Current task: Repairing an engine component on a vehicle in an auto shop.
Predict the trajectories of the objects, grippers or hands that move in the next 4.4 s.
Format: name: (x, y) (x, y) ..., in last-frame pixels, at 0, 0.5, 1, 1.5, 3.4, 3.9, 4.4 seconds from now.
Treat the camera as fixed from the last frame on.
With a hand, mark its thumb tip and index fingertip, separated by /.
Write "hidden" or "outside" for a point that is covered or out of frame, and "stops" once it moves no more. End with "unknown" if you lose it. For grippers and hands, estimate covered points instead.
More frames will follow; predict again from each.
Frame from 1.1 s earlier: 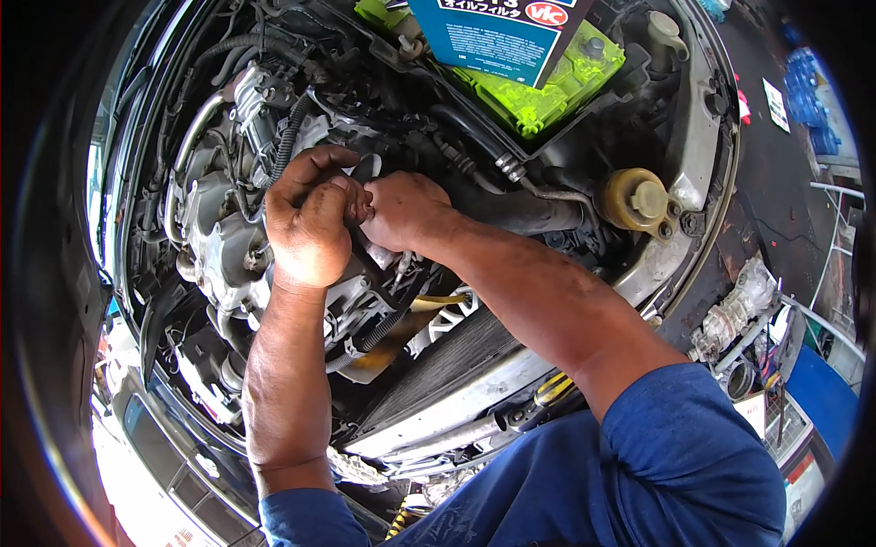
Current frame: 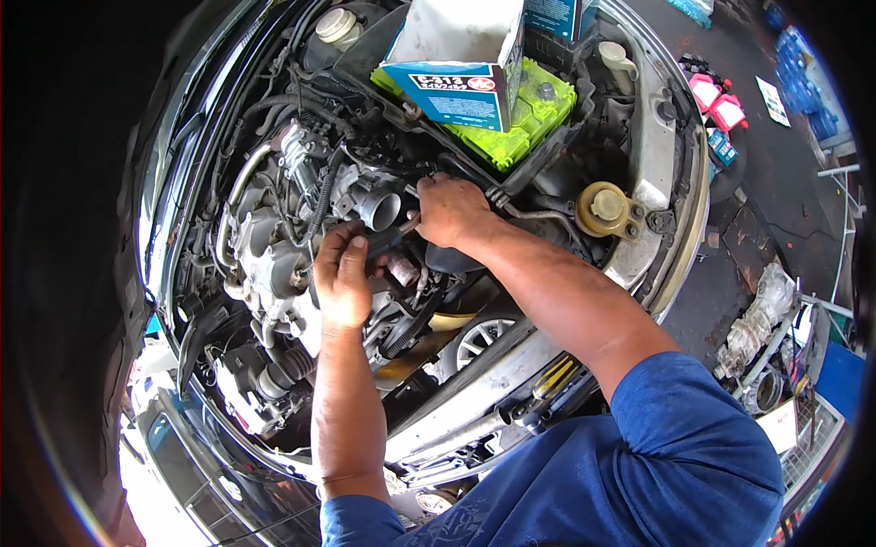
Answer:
ratchet wrench with black handle and socket extension: (391, 235) (391, 224) (399, 216) (398, 212) (396, 180) (374, 254) (364, 279)
left hand: (355, 238)/(361, 224) (361, 213)/(362, 211) (356, 200)/(366, 180) (364, 183)/(373, 163) (384, 109)/(394, 113) (337, 258)/(334, 236) (320, 315)/(314, 298)
right hand: (422, 216)/(429, 195) (414, 215)/(416, 206) (417, 214)/(416, 207) (412, 212)/(415, 207) (391, 200)/(394, 199) (396, 237)/(399, 213) (380, 256)/(377, 227)

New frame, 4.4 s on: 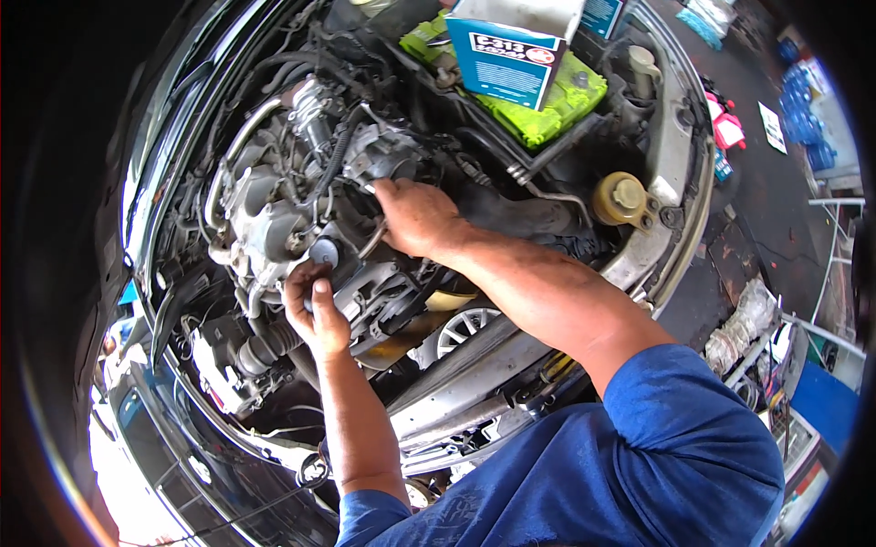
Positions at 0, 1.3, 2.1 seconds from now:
ratchet wrench with black handle and socket extension: (370, 245) (378, 193) (466, 388)
left hand: (320, 279)/(312, 261) (363, 155)/(371, 141) (447, 415)/(434, 394)
right hand: (388, 222)/(387, 191) (383, 203)/(381, 191) (502, 374)/(499, 349)

